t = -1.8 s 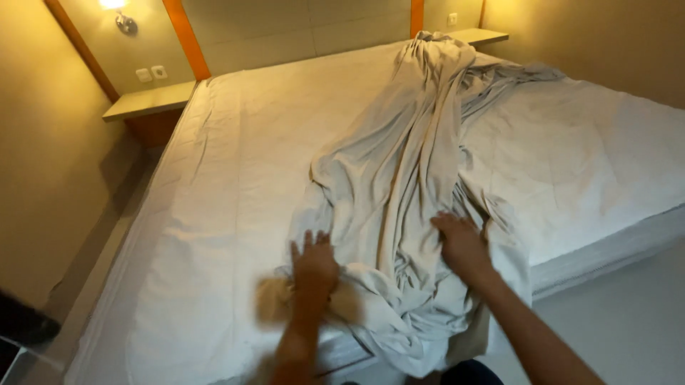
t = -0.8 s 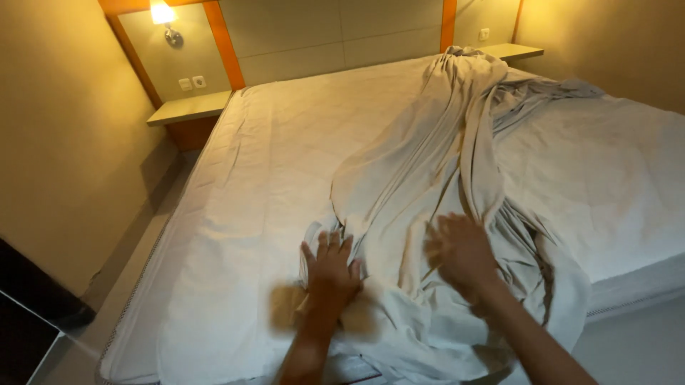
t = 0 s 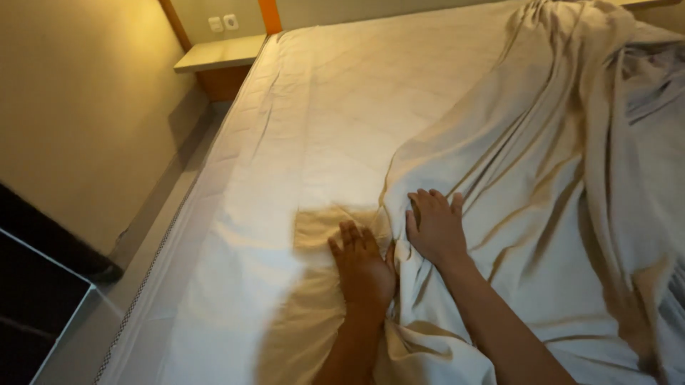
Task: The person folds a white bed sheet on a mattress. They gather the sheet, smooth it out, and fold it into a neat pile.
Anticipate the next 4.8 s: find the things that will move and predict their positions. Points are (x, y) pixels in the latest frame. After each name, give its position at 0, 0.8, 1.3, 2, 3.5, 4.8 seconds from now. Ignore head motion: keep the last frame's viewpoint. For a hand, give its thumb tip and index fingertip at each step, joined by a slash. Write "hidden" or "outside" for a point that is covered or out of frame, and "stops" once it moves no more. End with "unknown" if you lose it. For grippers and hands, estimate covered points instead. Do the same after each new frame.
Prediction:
white bed sheet: (535, 187) (532, 186) (523, 190) (529, 211) (520, 216) (466, 159)
left hand: (392, 246)/(361, 227) (377, 255)/(358, 229) (382, 246)/(368, 229) (354, 261)/(346, 247) (280, 276)/(269, 247) (352, 195)/(342, 181)
right hand: (409, 214)/(413, 194) (385, 243)/(387, 213) (393, 245)/(382, 218) (369, 263)/(357, 246) (306, 351)/(307, 315) (382, 172)/(391, 156)

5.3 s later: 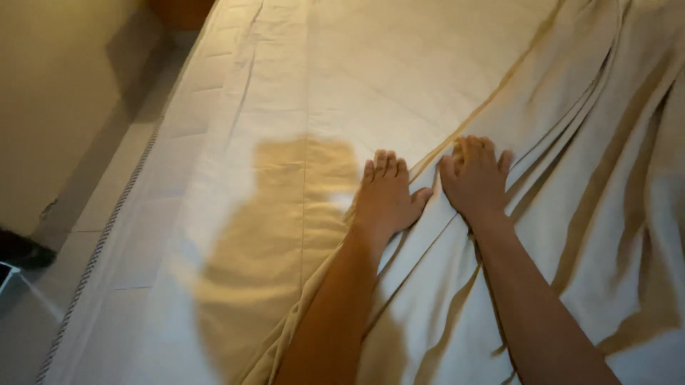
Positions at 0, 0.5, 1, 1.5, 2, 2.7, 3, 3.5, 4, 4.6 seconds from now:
white bed sheet: (573, 166) (572, 168) (631, 185) outside outside outside outside outside (539, 265) (456, 295)
left hand: (429, 189)/(399, 156) (399, 194)/(387, 173) (429, 221)/(422, 200) (580, 343)/(573, 299) outside/(665, 383) (618, 325)/(597, 267) (528, 316)/(494, 266) (509, 278)/(498, 244) (283, 308)/(272, 277) (164, 375)/(161, 341)
right hand: (446, 159)/(462, 141) (435, 153)/(433, 134) (455, 196)/(444, 169) (579, 267)/(568, 238) (670, 355)/(668, 321) (606, 249)/(594, 214) (514, 263)/(557, 217) (524, 226)/(523, 212) (301, 258)/(310, 247) (187, 302)/(206, 283)

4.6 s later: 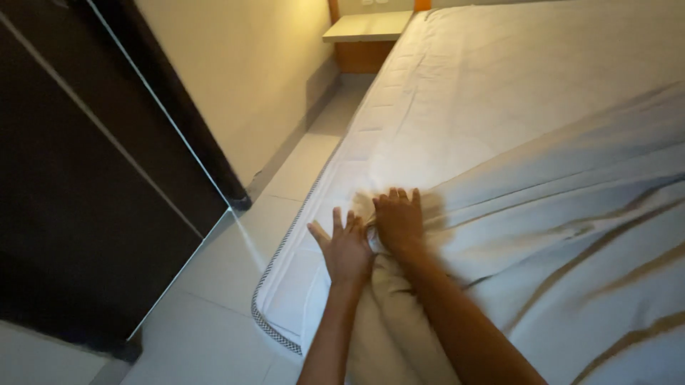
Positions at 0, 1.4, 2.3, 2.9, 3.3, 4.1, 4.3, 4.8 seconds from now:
white bed sheet: (557, 235) outside outside outside outside outside outside outside
left hand: (360, 233)/(358, 219) (406, 296)/(375, 268) (459, 248)/(448, 224) (453, 261)/(450, 238) (452, 288)/(451, 261) (465, 244)/(448, 219) (467, 243)/(447, 215) (448, 249)/(440, 225)
right hand: (375, 204)/(383, 200) (415, 300)/(442, 256) (475, 271)/(473, 223) (474, 253)/(468, 237) (475, 277)/(468, 266) (516, 245)/(509, 207) (505, 243)/(502, 205) (502, 234)/(492, 218)

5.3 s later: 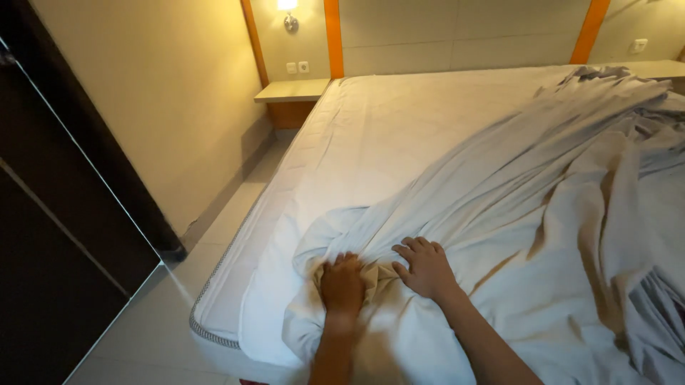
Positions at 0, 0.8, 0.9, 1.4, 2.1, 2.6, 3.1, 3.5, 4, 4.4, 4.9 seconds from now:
white bed sheet: (541, 219) (570, 234) (569, 228) (529, 236) (499, 247) (522, 246) (538, 241) (531, 243) (524, 232) (535, 229) (544, 222)
left hand: (355, 268)/(355, 257) (379, 286)/(361, 267) (382, 286)/(360, 265) (383, 290)/(360, 267) (382, 299)/(361, 276) (423, 328)/(414, 304) (529, 354)/(506, 321) (458, 308)/(441, 290) (402, 298)/(395, 276) (405, 302)/(401, 290) (420, 306)/(414, 293)
right hand: (396, 265)/(397, 248) (421, 297)/(423, 273) (418, 295)/(421, 265) (417, 281)/(407, 261) (419, 312)/(401, 279) (423, 313)/(420, 302) (521, 329)/(516, 318) (481, 299)/(460, 277) (423, 307)/(410, 283) (430, 294)/(420, 284) (440, 299)/(436, 289)

